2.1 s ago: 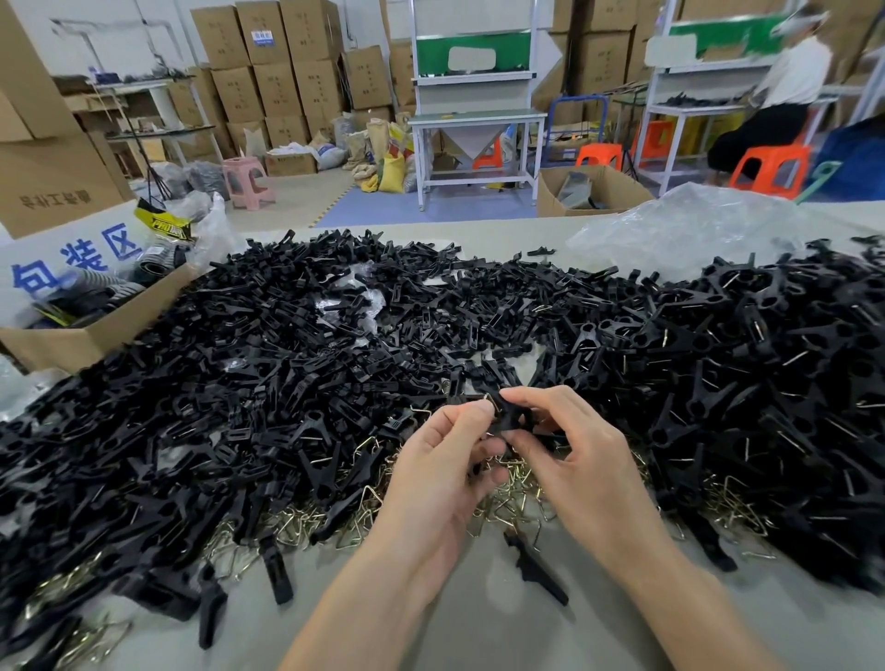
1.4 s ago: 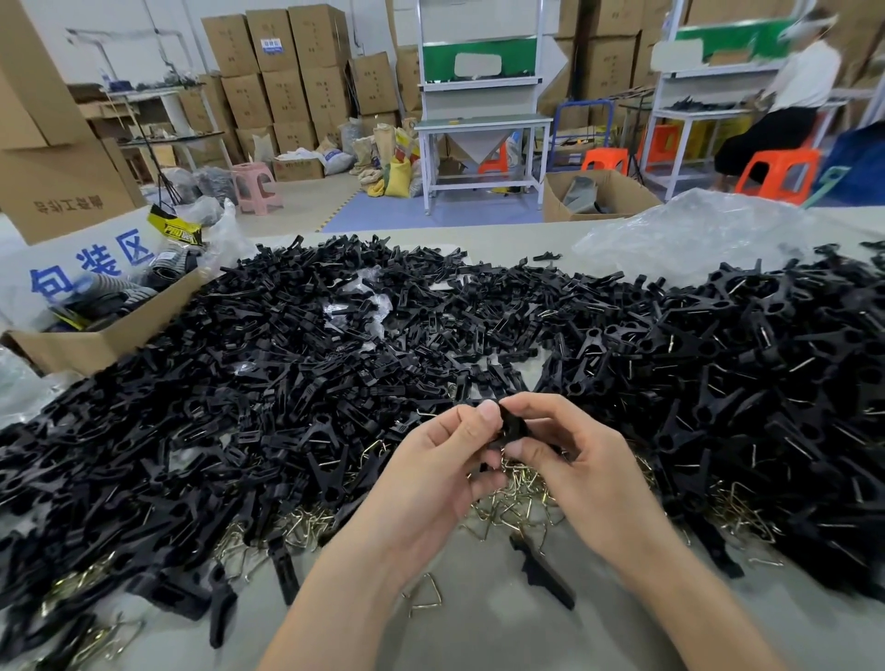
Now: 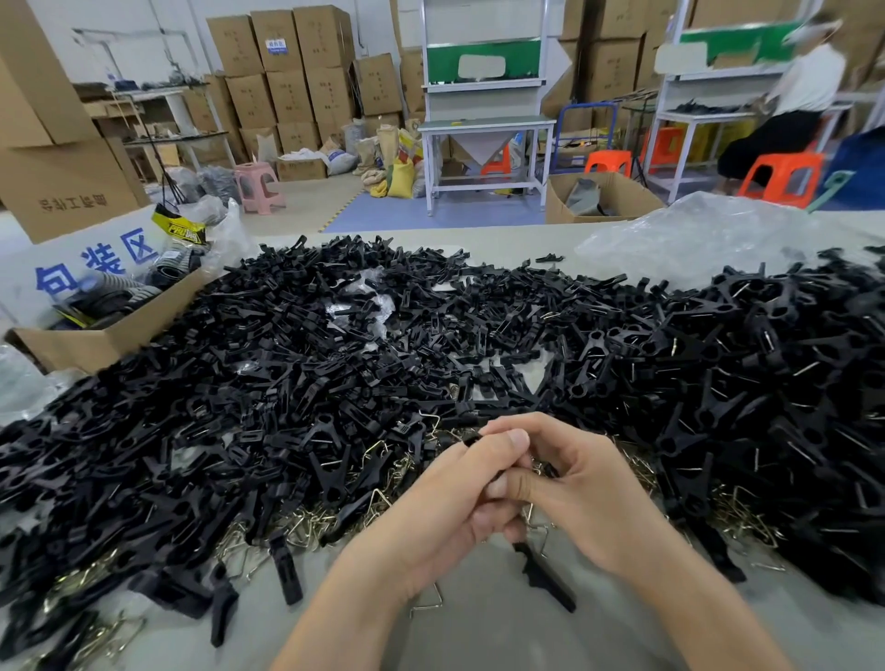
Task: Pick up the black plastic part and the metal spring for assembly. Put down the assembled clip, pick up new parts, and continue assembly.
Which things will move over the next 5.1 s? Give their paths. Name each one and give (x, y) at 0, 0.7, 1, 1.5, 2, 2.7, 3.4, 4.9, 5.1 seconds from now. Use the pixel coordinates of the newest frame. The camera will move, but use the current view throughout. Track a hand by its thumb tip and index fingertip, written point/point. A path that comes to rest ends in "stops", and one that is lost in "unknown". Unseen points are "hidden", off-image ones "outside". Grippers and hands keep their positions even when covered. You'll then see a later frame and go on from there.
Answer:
black plastic spring clip: (514, 462) (508, 463) (559, 381) (681, 329) hidden hidden hidden hidden hidden
black plastic clip part: hidden hidden hidden hidden hidden (538, 434) (539, 407) (524, 422) (522, 423)
black plastic clip part: hidden hidden hidden hidden hidden hidden (485, 377) (508, 422) (508, 423)
left hand: (524, 434)/(532, 465) (535, 429)/(559, 457) (512, 403)/(559, 421) (520, 422)/(544, 417) (447, 419)/(412, 369) (439, 421)/(425, 418) (477, 390)/(491, 370) (504, 406)/(526, 384) (507, 403)/(514, 405)
right hand: (480, 484)/(476, 439) (477, 485)/(478, 441) (563, 402)/(552, 367) (705, 318)/(647, 317) (507, 432)/(490, 398) (520, 430)/(500, 407) (538, 401)/(525, 369) (529, 417)/(514, 378) (527, 416)/(513, 379)

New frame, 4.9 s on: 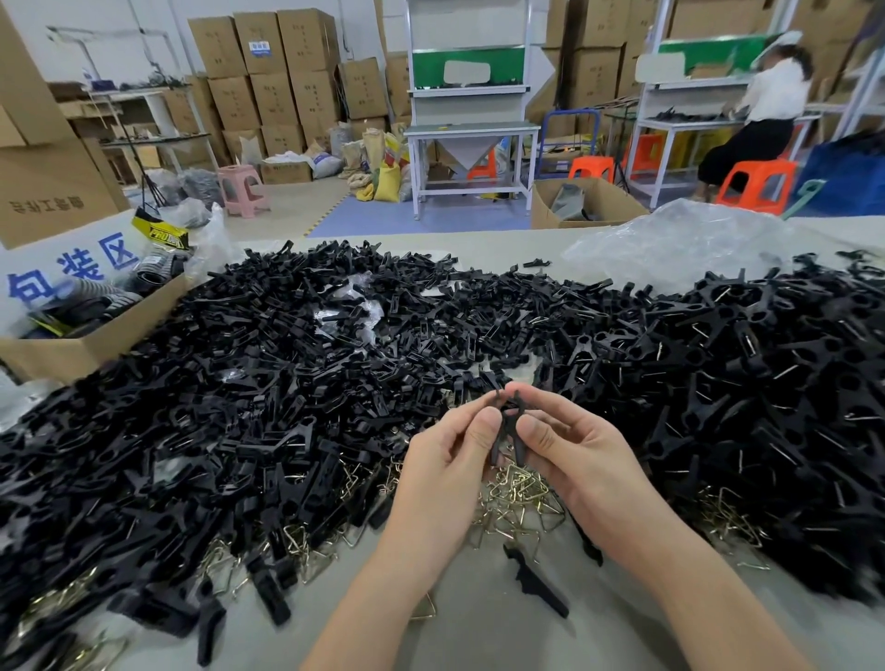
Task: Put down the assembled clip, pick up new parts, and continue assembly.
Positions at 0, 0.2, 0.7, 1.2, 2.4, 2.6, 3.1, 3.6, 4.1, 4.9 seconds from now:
black plastic clip part: (514, 429) (513, 430) (536, 406) (544, 400) (532, 405) (540, 403) (531, 410) (530, 408) (526, 408) (506, 424)
brass wire spring: hidden hidden hidden (475, 462) (504, 423) (508, 430) (505, 443) hidden hidden (491, 427)
left hand: (494, 413)/(516, 390) (498, 410)/(505, 412) (484, 427)/(489, 413) (496, 441)/(501, 444) (489, 430)/(511, 405) (484, 427)/(513, 405) (501, 439)/(515, 445) (432, 479)/(481, 409) (448, 429)/(472, 390) (474, 422)/(466, 387)
right hand: (520, 424)/(505, 385) (519, 423)/(504, 386) (551, 409)/(550, 388) (549, 407)/(544, 379) (543, 408)/(530, 384) (550, 402)/(540, 378) (537, 412)/(526, 386) (539, 410)/(527, 385) (538, 414)/(529, 387) (520, 427)/(505, 400)

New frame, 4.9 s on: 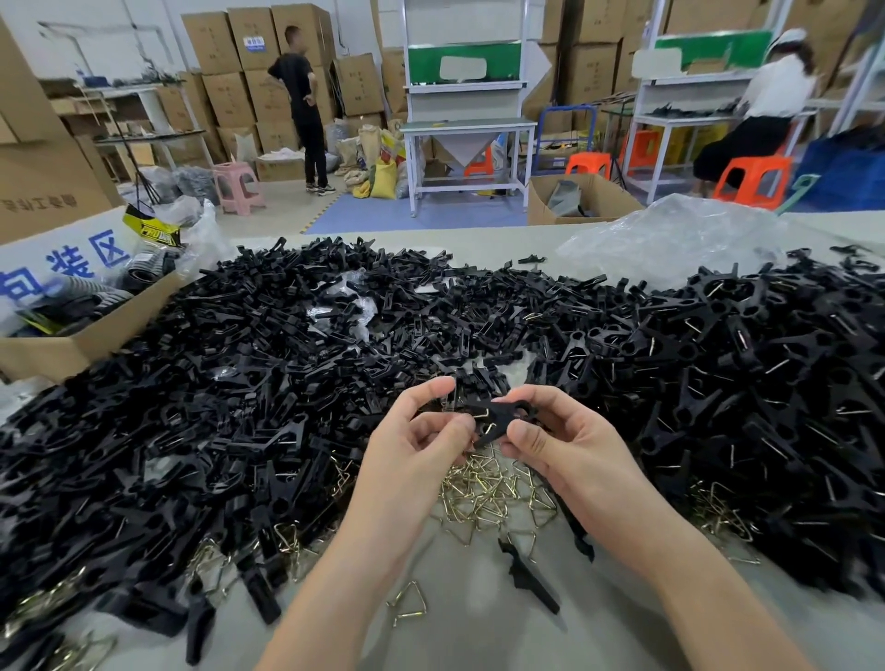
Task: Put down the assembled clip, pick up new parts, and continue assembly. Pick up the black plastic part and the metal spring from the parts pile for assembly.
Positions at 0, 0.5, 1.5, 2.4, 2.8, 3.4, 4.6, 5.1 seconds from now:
black plastic clip part: (498, 419) (481, 429) (467, 455) (716, 270) hidden hidden hidden hidden
left hand: (467, 418)/(458, 382) (512, 419)/(517, 394) (477, 407)/(520, 430) (448, 384)/(493, 383) (451, 390)/(439, 354) (441, 388)/(427, 372) (480, 422)/(488, 401) (474, 415)/(486, 397)
right hand: (511, 422)/(497, 395) (493, 442)/(472, 412) (473, 443)/(438, 434) (663, 289)/(620, 286) (501, 426)/(483, 395) (522, 434)/(502, 417) (499, 427)/(504, 378) (503, 431)/(502, 391)

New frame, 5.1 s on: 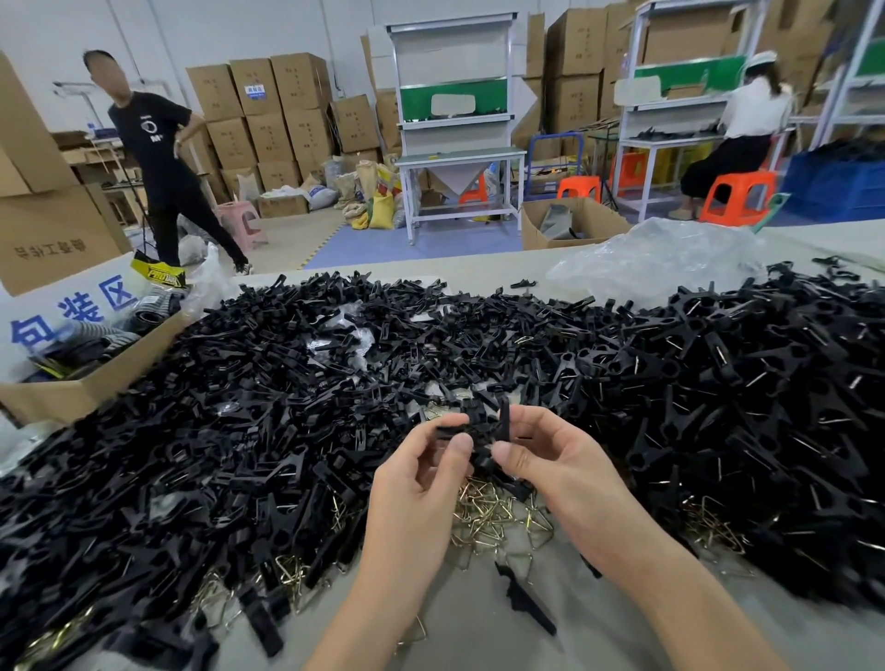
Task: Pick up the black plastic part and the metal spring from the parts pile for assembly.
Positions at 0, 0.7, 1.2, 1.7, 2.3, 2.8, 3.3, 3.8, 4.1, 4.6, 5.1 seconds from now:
black plastic clip part: (502, 423) (484, 436) (482, 439) (483, 438) (483, 439) (485, 431) (500, 423) (496, 432) (481, 443) stops
left hand: (465, 440)/(474, 422) (465, 444)/(480, 417) (464, 444)/(479, 416) (466, 450)/(478, 417) (465, 447)/(476, 417) (458, 446)/(470, 422) (488, 487)/(486, 483) (447, 446)/(461, 445) (447, 444)/(451, 425) (453, 445)/(455, 418) (456, 448)/(461, 416)
right hand: (492, 455)/(490, 416) (476, 460)/(473, 423) (473, 465)/(475, 424) (466, 470)/(479, 430) (464, 475)/(483, 441) (483, 455)/(500, 437) (522, 425)/(514, 401) (505, 442)/(500, 406) (483, 463)/(481, 426) stops

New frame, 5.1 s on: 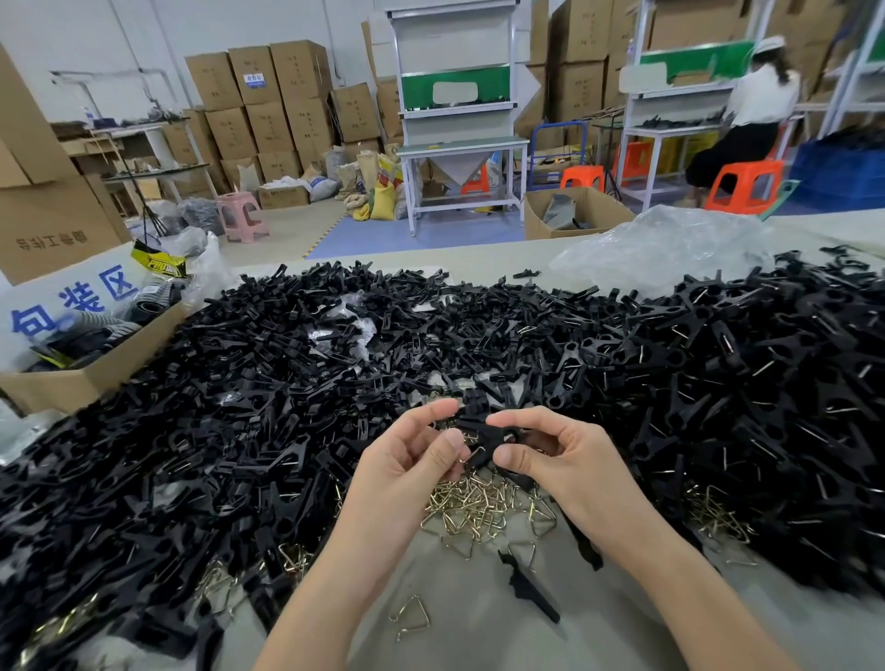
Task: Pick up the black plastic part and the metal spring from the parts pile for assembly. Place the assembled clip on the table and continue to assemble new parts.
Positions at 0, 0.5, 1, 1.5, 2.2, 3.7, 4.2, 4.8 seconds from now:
black plastic clip part: (483, 434) (484, 438) (451, 463) (446, 462) (446, 462) hidden hidden hidden
black plastic clip part: hidden hidden hidden hidden hidden hidden (544, 408) (524, 413)
black plastic clip part: hidden hidden hidden hidden hidden hidden (472, 448) (470, 418)
left hand: (458, 437)/(463, 406) (467, 440)/(468, 403) (491, 458)/(489, 417) (490, 468)/(483, 394) (474, 433)/(498, 427) (498, 421)/(494, 398) (475, 452)/(490, 430) (457, 418)/(470, 400)
right hand: (491, 453)/(487, 417) (489, 457)/(481, 422) (463, 482)/(447, 457) (460, 473)/(437, 455) (446, 481)/(438, 430) (511, 458)/(501, 438) (540, 414)/(532, 393) (517, 424)/(510, 414)

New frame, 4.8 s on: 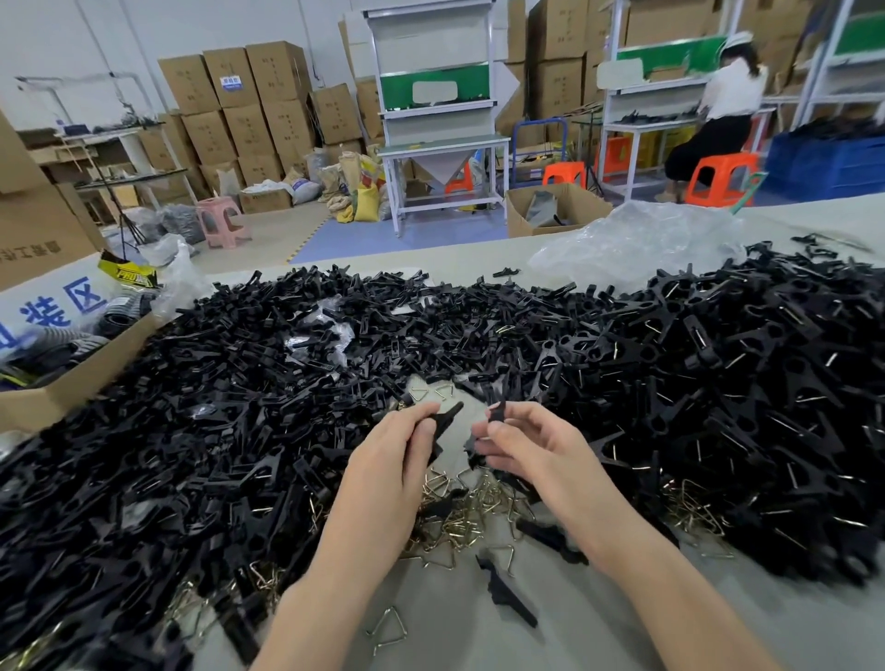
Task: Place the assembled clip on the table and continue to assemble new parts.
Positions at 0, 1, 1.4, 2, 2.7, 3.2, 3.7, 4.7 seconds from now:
black plastic clip part: (496, 414) (474, 428) (464, 441) (466, 438) (468, 438) (469, 435) (468, 436) (507, 404)
black plastic clip part: (441, 422) (431, 429) (415, 429) (455, 438) (459, 437) (460, 434) (458, 434) hidden
left hand: (427, 423)/(442, 403) (455, 438)/(438, 394) (446, 423)/(434, 400) (448, 436)/(457, 421) (453, 438)/(462, 421) (449, 433)/(461, 417) (448, 431)/(459, 418) (470, 481)/(470, 476)
right hand: (490, 425)/(482, 416) (460, 435)/(458, 414) (458, 452)/(452, 405) (469, 443)/(464, 406) (469, 442)/(464, 400) (471, 435)/(466, 395) (469, 440)/(462, 396) (513, 401)/(515, 385)

